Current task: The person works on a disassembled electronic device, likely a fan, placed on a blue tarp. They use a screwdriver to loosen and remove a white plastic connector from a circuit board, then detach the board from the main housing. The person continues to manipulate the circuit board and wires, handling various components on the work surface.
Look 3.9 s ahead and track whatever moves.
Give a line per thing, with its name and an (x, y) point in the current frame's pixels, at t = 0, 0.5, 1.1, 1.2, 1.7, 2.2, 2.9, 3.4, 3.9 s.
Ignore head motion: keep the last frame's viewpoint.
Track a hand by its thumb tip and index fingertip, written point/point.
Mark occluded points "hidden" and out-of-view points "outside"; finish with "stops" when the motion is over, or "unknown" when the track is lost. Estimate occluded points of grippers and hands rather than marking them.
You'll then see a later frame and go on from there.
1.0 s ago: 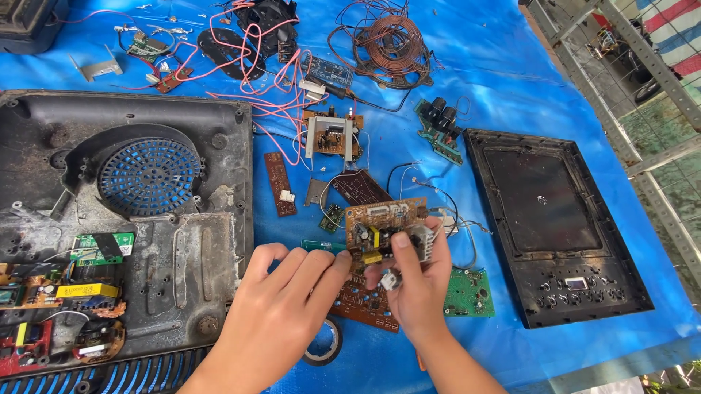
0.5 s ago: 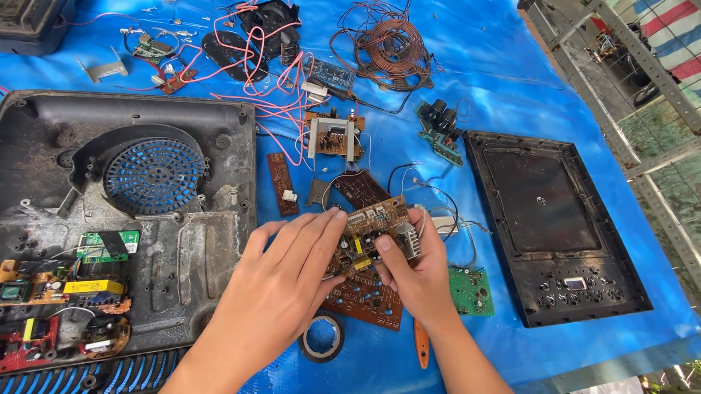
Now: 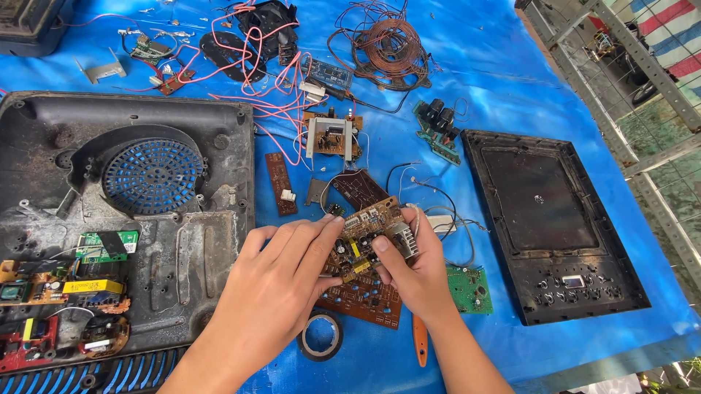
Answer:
left hand: (336, 282)/(337, 218) (336, 282)/(340, 222) (337, 282)/(341, 225) (336, 282)/(340, 224) (345, 272)/(331, 258) (355, 277)/(327, 275) (362, 276)/(331, 266) (344, 284)/(342, 218) (337, 284)/(339, 219)

